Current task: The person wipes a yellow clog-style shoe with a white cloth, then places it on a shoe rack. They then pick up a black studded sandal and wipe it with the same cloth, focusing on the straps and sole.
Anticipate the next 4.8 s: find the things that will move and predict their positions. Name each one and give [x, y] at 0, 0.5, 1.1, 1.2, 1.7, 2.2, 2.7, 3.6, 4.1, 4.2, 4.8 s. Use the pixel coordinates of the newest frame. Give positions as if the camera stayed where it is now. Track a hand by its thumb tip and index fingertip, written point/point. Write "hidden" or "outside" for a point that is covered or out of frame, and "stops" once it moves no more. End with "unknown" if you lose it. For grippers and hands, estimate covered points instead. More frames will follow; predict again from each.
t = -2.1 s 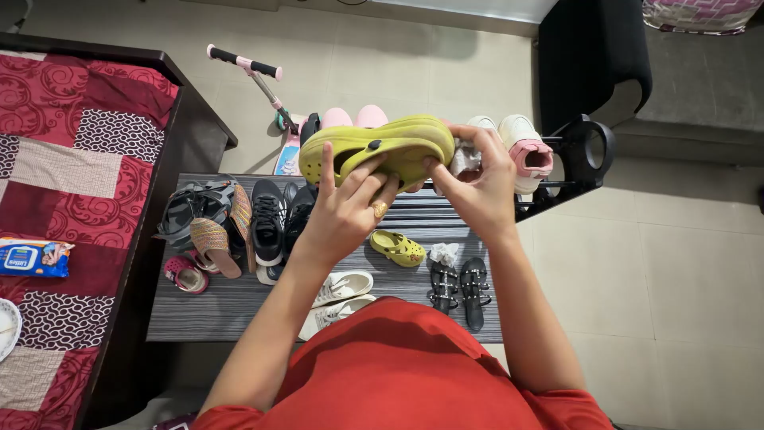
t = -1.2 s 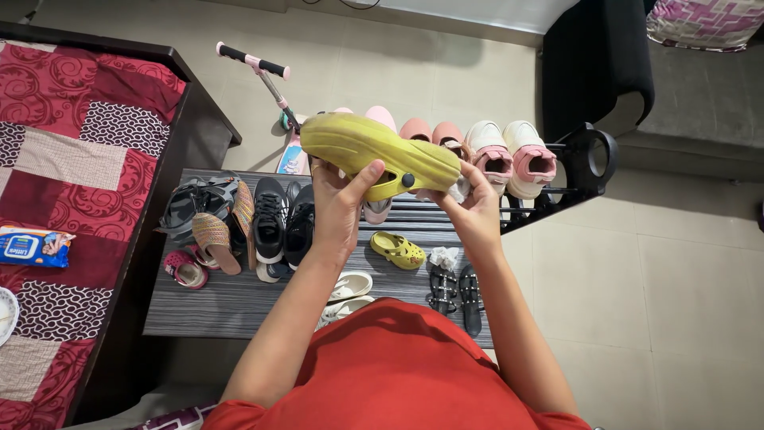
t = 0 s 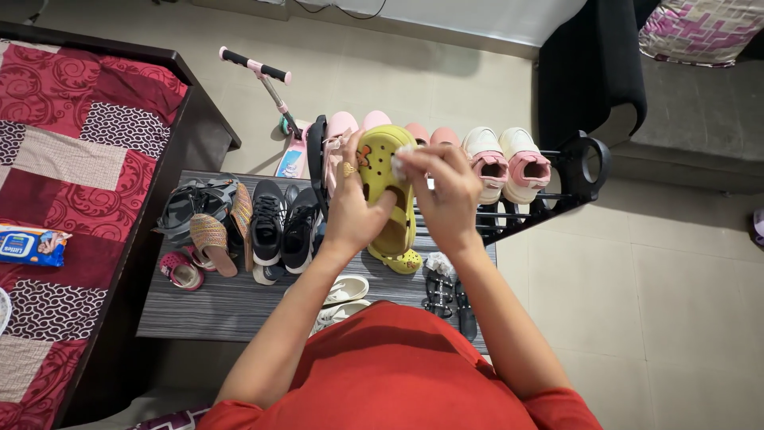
yellow clog: [387, 189] [394, 192] [381, 181] [381, 185] [378, 188] [308, 142] [326, 138] [351, 134] [338, 159] [345, 171] [375, 193]
white wipe cloth: [403, 162] [406, 149] [404, 167] [403, 180] [398, 178] [384, 214] [386, 155] [415, 182] [401, 206] [403, 196] [397, 141]
left hand: [387, 194]/[356, 133] [395, 193]/[365, 135] [371, 174]/[341, 115] [374, 179]/[344, 121] [368, 184]/[344, 125] [273, 132]/[265, 115] [300, 129]/[264, 119] [309, 123]/[300, 103] [271, 139]/[336, 111] [280, 139]/[345, 115] [337, 147]/[383, 128]
right hand: [409, 164]/[403, 151] [419, 147]/[415, 136] [408, 180]/[402, 168] [406, 191]/[400, 180] [409, 179]/[403, 167] [392, 233]/[382, 221] [389, 179]/[375, 152] [402, 184]/[409, 171] [394, 212]/[390, 198] [417, 196]/[405, 185] [405, 148]/[396, 136]

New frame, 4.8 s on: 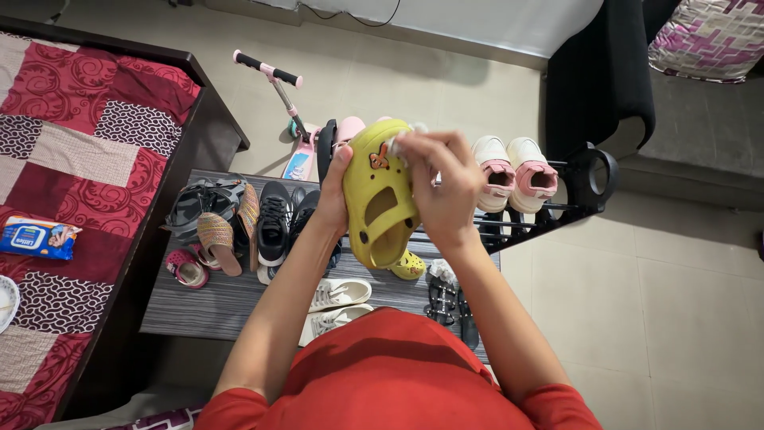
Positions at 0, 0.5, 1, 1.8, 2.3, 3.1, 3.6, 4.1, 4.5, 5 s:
yellow clog: [380, 193] [365, 190] [380, 185] [376, 169] [369, 170] [353, 151] [352, 144] [354, 136] [365, 143] [356, 164]
white wipe cloth: [403, 142] [393, 168] [390, 130] [370, 200] [387, 155] [423, 176] [380, 166] [421, 151] [397, 156] [454, 129]
left hand: [344, 146]/[389, 130] [321, 140]/[374, 129] [350, 139]/[385, 141] [329, 122]/[381, 121] [323, 115]/[383, 114] [297, 106]/[359, 101] [297, 110]/[342, 91] [300, 101]/[328, 80] [316, 122]/[345, 103] [290, 130]/[339, 109]
right hand: [410, 149]/[402, 136] [401, 185]/[393, 173] [392, 148]/[396, 130] [383, 229]/[365, 214] [402, 209]/[386, 158] [414, 187]/[425, 168] [387, 200]/[373, 180] [426, 171]/[427, 149] [392, 164]/[394, 164] [466, 125]/[446, 128]

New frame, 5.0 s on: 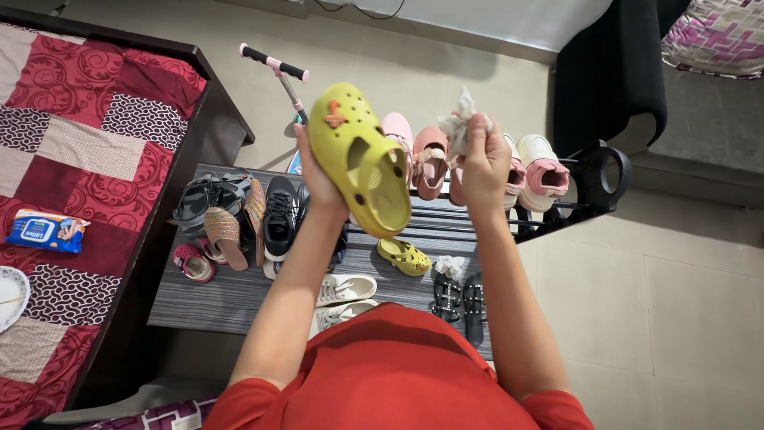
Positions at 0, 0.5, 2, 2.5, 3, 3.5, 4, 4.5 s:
yellow clog: [361, 159] [365, 172] [385, 196] [385, 199] [383, 207] [454, 251] [493, 268] [420, 274]
white wipe cloth: [461, 123] [397, 169] [374, 157] [413, 146] [428, 247] [477, 298] [494, 308] [450, 314]
left hand: [294, 125]/[344, 103] [313, 121]/[362, 108] [371, 159]/[390, 144] [358, 143]/[394, 147] [337, 158]/[386, 150] [426, 201]/[457, 212] [469, 277]/[463, 272] [407, 287]/[405, 298]
right hand: [473, 119]/[453, 122] [409, 183]/[405, 171] [412, 171]/[396, 154] [426, 150]/[421, 138] [434, 242]/[428, 237] [465, 282]/[472, 284] [490, 301]/[498, 300] [450, 286]/[453, 292]

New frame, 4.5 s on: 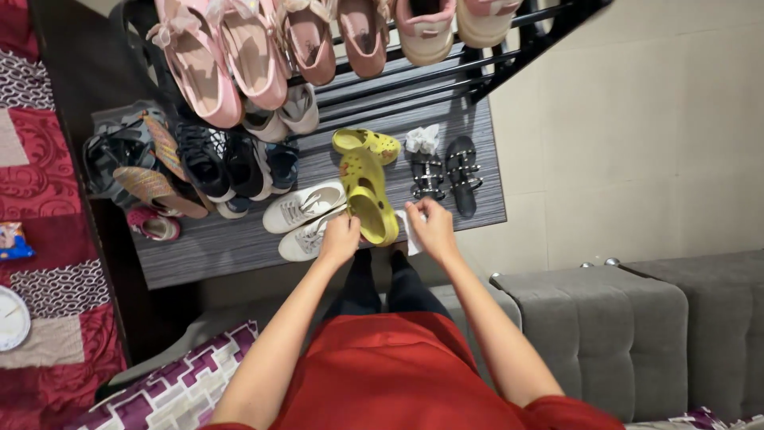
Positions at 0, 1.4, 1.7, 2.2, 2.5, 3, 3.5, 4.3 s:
yellow clog: [368, 197] [318, 180] [329, 149] [334, 119] [321, 115] [326, 117] [279, 196] [279, 196]
yellow clog: [366, 145] [385, 167] [411, 180] [412, 212] [407, 214] [415, 216] [398, 219] [334, 227]
white wipe cloth: [412, 235] [404, 205] [431, 227] [433, 261] [432, 261] [439, 266] [434, 282] [338, 217]
left hand: [357, 215]/[361, 225] [320, 211]/[320, 211] [330, 172]/[327, 172] [332, 114]/[325, 114] [364, 146]/[338, 112] [338, 158]/[336, 121] [359, 183]/[400, 176] [314, 198]/[351, 168]
right hand: [407, 203]/[413, 206] [399, 175]/[403, 171] [430, 190]/[433, 185] [431, 220]/[434, 210] [427, 220]/[430, 211] [435, 225]/[438, 212] [426, 241]/[428, 225] [358, 242]/[345, 211]

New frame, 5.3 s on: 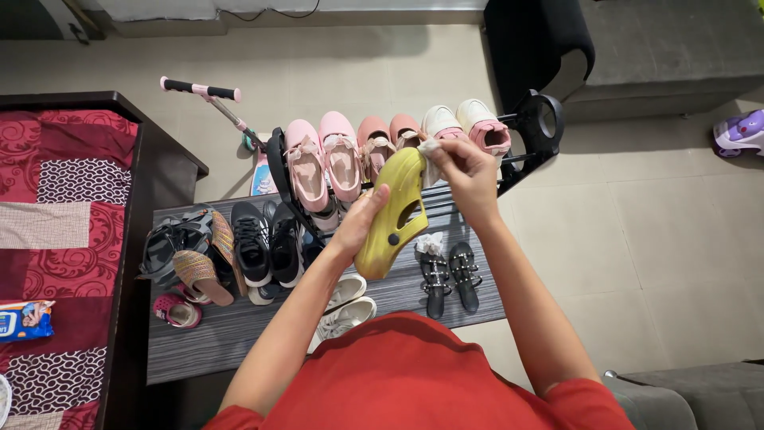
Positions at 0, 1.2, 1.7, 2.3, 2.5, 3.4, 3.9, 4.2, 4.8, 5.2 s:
yellow clog: [392, 214] [347, 200] [368, 201] [414, 209] [444, 215] [398, 249] [376, 262] [384, 260] [370, 251] [388, 230]
white wipe cloth: [430, 153] [459, 207] [445, 237] [449, 264] [468, 275] [416, 294] [395, 268] [416, 254] [433, 270] [463, 245]
left hand: [383, 186]/[407, 188] [350, 192]/[385, 169] [342, 194]/[394, 173] [355, 202]/[393, 201] [392, 205]/[417, 210] [406, 261]/[395, 249] [386, 271]/[376, 263] [390, 268]/[379, 257] [354, 263]/[374, 260] [380, 246]/[378, 234]
right hand: [438, 153]/[431, 146] [488, 189]/[465, 189] [431, 223]/[422, 226] [434, 239]/[431, 235] [457, 246]/[449, 246] [420, 286]/[418, 287] [401, 265]/[398, 262] [421, 252]/[419, 246] [443, 268]/[438, 266] [465, 252]/[467, 252]

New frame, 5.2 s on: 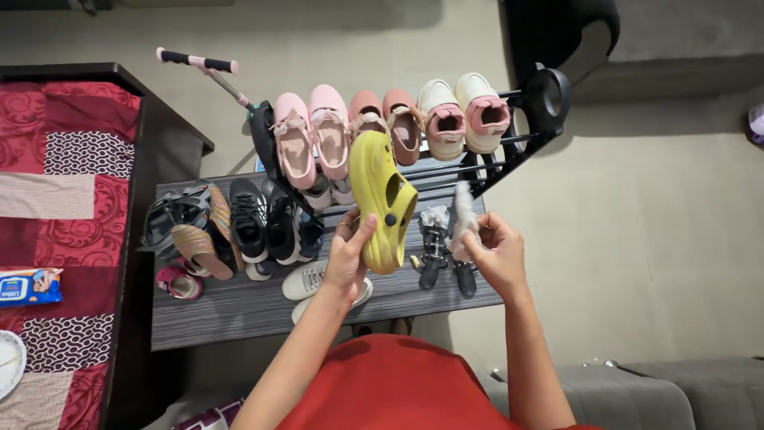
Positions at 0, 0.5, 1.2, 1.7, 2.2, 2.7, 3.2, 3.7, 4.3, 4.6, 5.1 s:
yellow clog: [381, 201] [387, 184] [400, 190] [377, 200] [394, 185] [391, 174] [377, 161] [340, 105] [299, 107] [245, 119] [259, 132]
white wipe cloth: [463, 222] [406, 246] [396, 242] [412, 227] [451, 145] [405, 122] [403, 92] [340, 142] [298, 165] [321, 202] [315, 148]
left hand: [371, 218]/[371, 204] [378, 203]/[364, 186] [385, 224]/[377, 203] [364, 205]/[375, 204] [376, 190]/[369, 176] [373, 180]/[361, 170] [360, 167]/[345, 163] [318, 133]/[317, 146] [270, 127]/[285, 140] [212, 135]/[253, 112] [233, 161]/[273, 132]
right hand: [464, 230]/[467, 230] [401, 268]/[411, 231] [421, 234]/[430, 231] [428, 238]/[424, 205] [449, 149]/[463, 132] [405, 145]/[395, 132] [398, 108]/[405, 77] [339, 187]/[321, 151] [320, 193]/[291, 175] [333, 206]/[315, 201] [316, 154]/[311, 137]

